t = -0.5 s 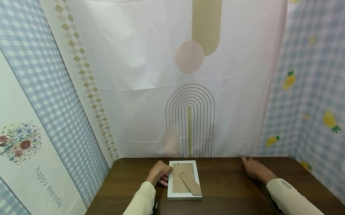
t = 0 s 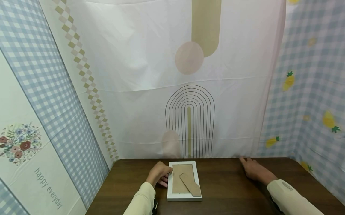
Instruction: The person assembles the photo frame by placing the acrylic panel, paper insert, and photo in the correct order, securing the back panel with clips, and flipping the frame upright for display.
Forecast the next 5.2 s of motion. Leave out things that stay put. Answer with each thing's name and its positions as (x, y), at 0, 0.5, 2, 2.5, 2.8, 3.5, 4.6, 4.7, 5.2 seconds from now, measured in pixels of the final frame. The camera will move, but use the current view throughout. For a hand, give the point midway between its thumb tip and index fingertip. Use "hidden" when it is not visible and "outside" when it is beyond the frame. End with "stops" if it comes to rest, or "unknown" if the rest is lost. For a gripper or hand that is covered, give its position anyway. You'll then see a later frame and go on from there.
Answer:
screwdriver with black and yellow handle: hidden (292, 186) (263, 172) (259, 173) (257, 174) (251, 174) (242, 173) (241, 173) (237, 172)
right hand: (244, 164) (242, 163) (226, 166) (224, 169) (221, 169) (213, 171) (205, 171) stops

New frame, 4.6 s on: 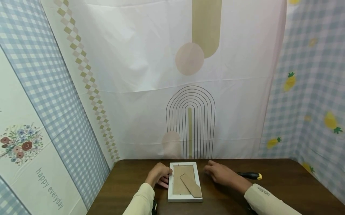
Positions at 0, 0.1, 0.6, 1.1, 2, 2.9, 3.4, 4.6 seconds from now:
screwdriver with black and yellow handle: (243, 174) (242, 174) (238, 174) (233, 174) (230, 173) (227, 167) (223, 164) (225, 167)
right hand: (206, 172) (205, 172) (203, 172) (198, 172) (196, 173) (200, 172) (198, 173) (198, 175)

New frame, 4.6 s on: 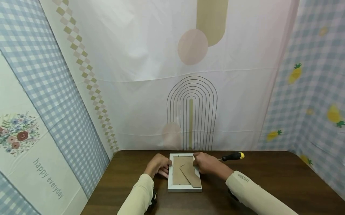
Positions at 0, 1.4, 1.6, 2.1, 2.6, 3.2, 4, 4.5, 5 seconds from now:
screwdriver with black and yellow handle: (225, 158) (225, 154) (224, 153) (220, 151) (216, 150) (215, 150) (224, 155) (230, 160) (232, 164)

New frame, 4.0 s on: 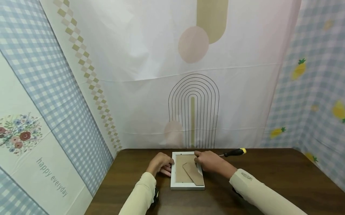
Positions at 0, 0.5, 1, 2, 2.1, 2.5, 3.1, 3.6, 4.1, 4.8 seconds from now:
screwdriver with black and yellow handle: (227, 155) (233, 159) (235, 164) (231, 168) (230, 169) (229, 171) (227, 175) (225, 178) (222, 179) (222, 180)
right hand: (200, 162) (204, 165) (202, 167) (198, 173) (198, 174) (197, 176) (193, 178) (189, 181) (186, 184) (188, 185)

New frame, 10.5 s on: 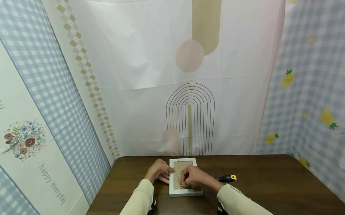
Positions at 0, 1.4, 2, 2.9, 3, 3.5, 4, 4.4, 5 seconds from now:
screwdriver with black and yellow handle: (220, 179) (230, 170) (228, 168) (220, 165) (218, 164) (213, 162) (212, 160) (210, 156) (209, 157)
right hand: (184, 185) (190, 172) (190, 164) (186, 160) stops

